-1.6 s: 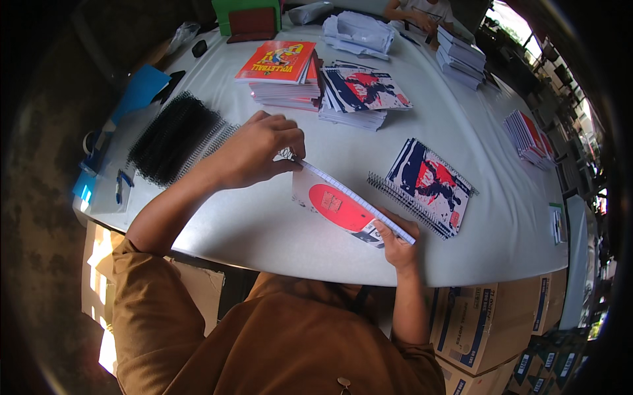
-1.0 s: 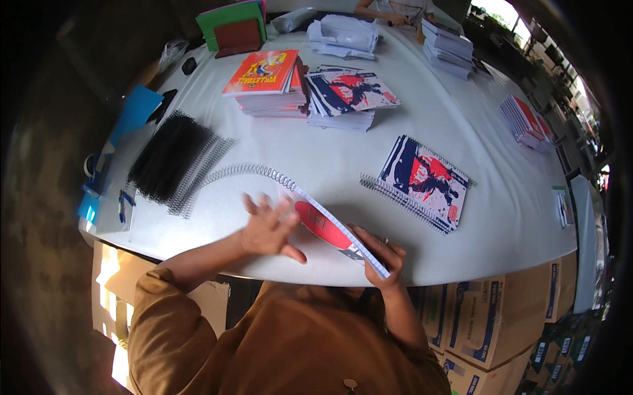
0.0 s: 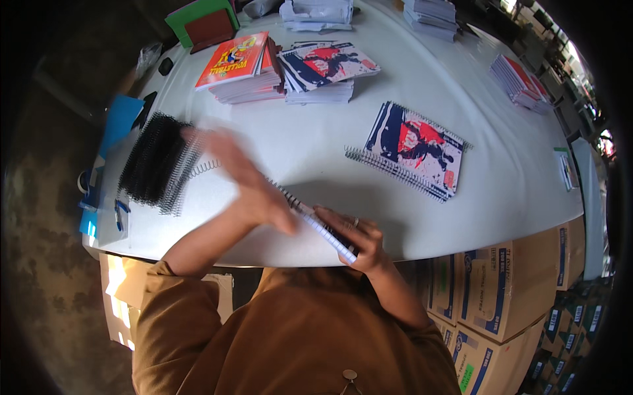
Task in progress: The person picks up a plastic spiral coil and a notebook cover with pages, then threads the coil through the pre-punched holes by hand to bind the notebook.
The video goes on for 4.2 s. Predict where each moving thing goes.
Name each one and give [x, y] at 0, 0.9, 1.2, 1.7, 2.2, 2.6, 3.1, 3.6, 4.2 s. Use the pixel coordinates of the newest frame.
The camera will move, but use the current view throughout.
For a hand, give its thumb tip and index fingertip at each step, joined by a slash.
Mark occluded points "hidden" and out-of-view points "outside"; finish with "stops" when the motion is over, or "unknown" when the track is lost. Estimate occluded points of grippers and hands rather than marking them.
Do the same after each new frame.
navy and red splash-cover notebook: [315, 223] [308, 195] [311, 187] [352, 189] [415, 139] stops
navy and red splash-cover notebook: [332, 62] [332, 62] [332, 62] [332, 62] [332, 59] [322, 105] [321, 179] stops
black spiral coil: [259, 176] [295, 167] [304, 170] [345, 170] [400, 159] hidden hidden hidden hidden
black spiral coil: hidden hidden hidden hidden hidden hidden hidden [198, 163] [248, 157]
left hand: [309, 247]/[288, 182] [320, 291]/[340, 237] [341, 280]/[353, 236] [368, 165]/[369, 139] [336, 79]/[329, 65] [291, 156]/[277, 122] [282, 190]/[288, 171] [230, 154]/[220, 137] [236, 155]/[242, 165]
right hand: [333, 227]/[327, 205] [337, 215]/[335, 184] [332, 214]/[331, 186] [376, 195]/[384, 178] [435, 177]/[445, 152] [395, 148]/[397, 129] [355, 180]/[354, 169] [351, 195]/[351, 185] [356, 185]/[353, 168]

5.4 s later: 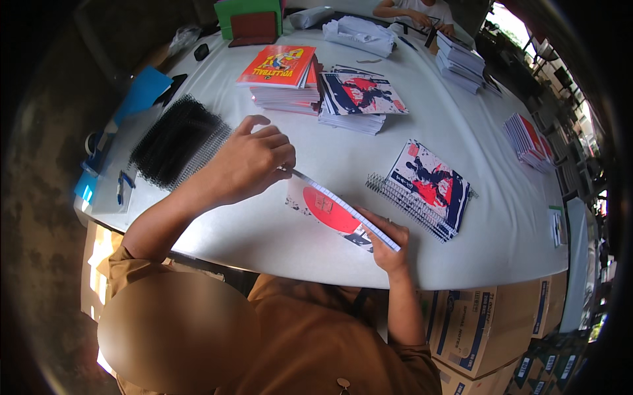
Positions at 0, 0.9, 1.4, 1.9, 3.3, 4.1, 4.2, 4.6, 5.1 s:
navy and red splash-cover notebook: [336, 212] [332, 232] [333, 228] [329, 241] [436, 142] [436, 184] [439, 195] stops
navy and red splash-cover notebook: [364, 93] [364, 93] [364, 93] [364, 93] [364, 93] [364, 93] [364, 93] [368, 89] [363, 192]
black spiral coil: [285, 170] [254, 155] [290, 177] [296, 191] [484, 144] [448, 165] [452, 174] [458, 178] hidden
stack of spiral-bound notebooks: [422, 196] [422, 196] [422, 196] [422, 196] [422, 196] [426, 197] [430, 207] stops
left hand: [285, 173]/[289, 153] [291, 269]/[294, 218] [315, 262]/[314, 205] [326, 279]/[332, 211] [404, 163]/[394, 138] [400, 166]/[396, 161] [404, 170]/[400, 171] [377, 111]/[373, 92] [296, 182]/[291, 146]
right hand: [367, 223]/[364, 210] [351, 245]/[354, 227] [347, 244]/[349, 223] [334, 244]/[332, 224] [455, 206]/[464, 191] [466, 213]/[460, 209] [466, 221]/[464, 219] [466, 233]/[483, 247] [399, 213]/[400, 199]

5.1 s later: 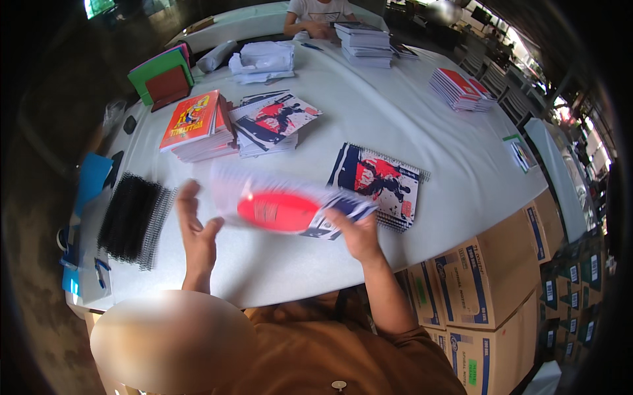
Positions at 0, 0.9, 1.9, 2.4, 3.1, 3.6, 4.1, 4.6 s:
navy and red splash-cover notebook: [289, 207] [288, 223] [288, 232] [281, 237] [288, 259] [276, 241] [277, 245] [254, 226]
black spiral coil: hidden [177, 237] [185, 242] [192, 210] [220, 225] [217, 206] [215, 209] [236, 210]
left hand: [228, 221]/[214, 191] [189, 204]/[197, 208] [224, 219]/[225, 202] [253, 250]/[230, 202] [265, 290]/[242, 253] [287, 293]/[267, 247] [299, 288]/[284, 241] [316, 271]/[301, 222]
right hand: [324, 214]/[322, 200] [321, 228]/[320, 218] [321, 237]/[315, 223] [316, 242]/[302, 231] [299, 267]/[291, 248] [301, 255]/[292, 238] [289, 259]/[281, 239] [283, 256]/[280, 230]

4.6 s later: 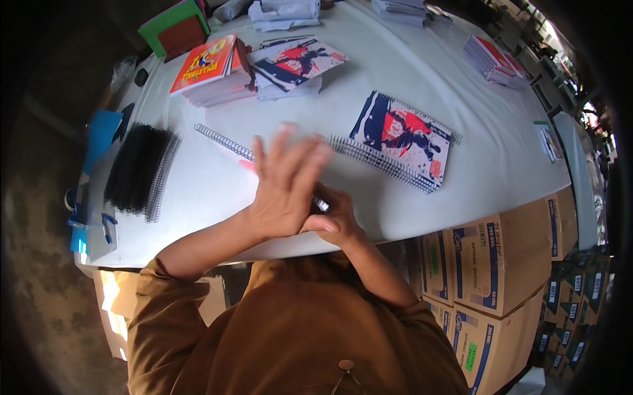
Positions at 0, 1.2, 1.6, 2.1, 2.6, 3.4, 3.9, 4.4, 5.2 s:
navy and red splash-cover notebook: [267, 173] [407, 132] stops
navy and red splash-cover notebook: [300, 62] [300, 62] [308, 60] [295, 63] [301, 119] [286, 187] [288, 172] [310, 171] [301, 177]
black spiral coil: [247, 153] [389, 155] hidden hidden hidden hidden hidden hidden hidden
black spiral coil: hidden hidden hidden hidden hidden [170, 160] [163, 167] [236, 144] [183, 165]
left hand: [334, 229]/[321, 171] [359, 144]/[355, 132] [320, 91]/[311, 72] [281, 86]/[283, 74] [221, 158]/[196, 126] [177, 160]/[169, 153] [157, 147]/[151, 152] [222, 143]/[224, 157] [228, 155]/[236, 140]
right hand: [297, 209]/[297, 179] [430, 179]/[439, 160] [440, 175]/[464, 168] [352, 173]/[379, 139] [337, 152]/[337, 137] [318, 198]/[314, 181] [318, 188]/[308, 165] [340, 177]/[339, 158] [338, 184]/[333, 169]

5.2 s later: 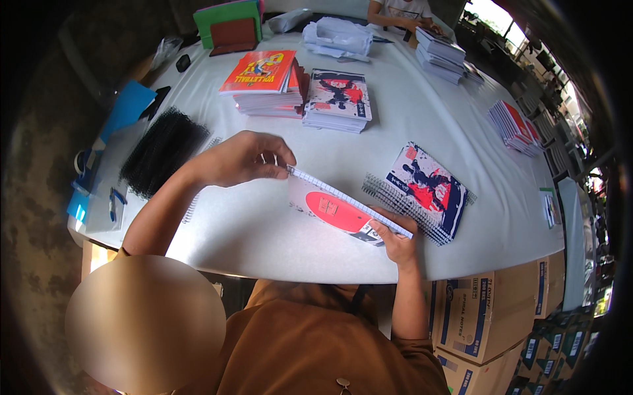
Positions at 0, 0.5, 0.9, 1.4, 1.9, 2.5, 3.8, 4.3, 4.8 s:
navy and red splash-cover notebook: [341, 209] [343, 211] [341, 211] [339, 222] [335, 242] [341, 233] [303, 219] [326, 202] [439, 182]
black spiral coil: [232, 168] [234, 165] [290, 169] [263, 164] [269, 172] [298, 169] [295, 202] [323, 187] [451, 157]
left hand: [282, 172]/[291, 159] [284, 170]/[289, 164] [293, 181]/[301, 152] [306, 250]/[303, 190] [315, 265]/[312, 212] [331, 266]/[333, 201] [354, 257]/[371, 245] [365, 236]/[378, 211] [422, 200]/[431, 183]
right hand: [372, 222]/[370, 208] [373, 226]/[371, 213] [371, 227]/[366, 210] [363, 240]/[360, 223] [349, 252]/[348, 234] [347, 241]/[349, 219] [331, 241]/[330, 233] [348, 231]/[352, 207] [475, 229]/[471, 218]

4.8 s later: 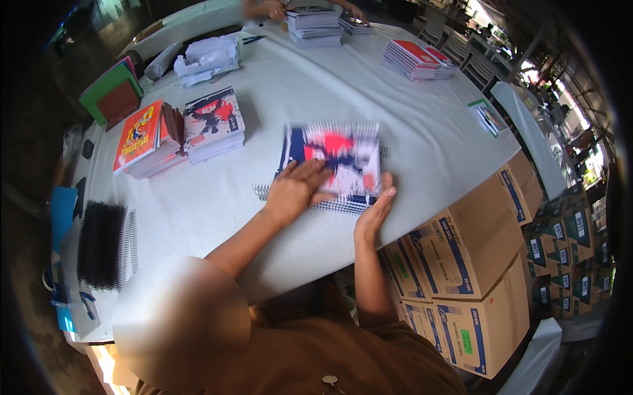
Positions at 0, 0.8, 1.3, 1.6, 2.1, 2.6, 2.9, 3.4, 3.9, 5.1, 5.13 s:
navy and red splash-cover notebook: [331, 158] [343, 170] stops
navy and red splash-cover notebook: [213, 117] [214, 116] [234, 224] [231, 227] [233, 221] [235, 222] [232, 227] [211, 242] [228, 252] [232, 233] [237, 229]
black spiral coil: [334, 126] [358, 146] hidden hidden hidden hidden hidden hidden hidden hidden hidden
black spiral coil: [133, 247] [133, 247] [133, 247] [133, 247] [160, 221] [154, 217] [134, 230] [145, 230] [144, 233] [166, 224] [179, 220]
left hand: [319, 185]/[320, 164] [251, 147]/[246, 123] [184, 240]/[186, 228] [175, 230]/[171, 222] [159, 220]/[169, 230] [154, 213]/[166, 230] [159, 217]/[157, 210] [191, 255]/[152, 212] [192, 255]/[130, 214] [193, 166]/[181, 180] [200, 180]/[186, 201]
right hand: [393, 186]/[389, 174] [395, 195]/[407, 188] [264, 223]/[265, 207] [258, 227]/[252, 216] [260, 217]/[255, 206] [261, 219]/[256, 208] [258, 227]/[251, 215] [252, 249]/[231, 233] [253, 261]/[240, 246] [253, 254]/[244, 241] [260, 247]/[253, 233]

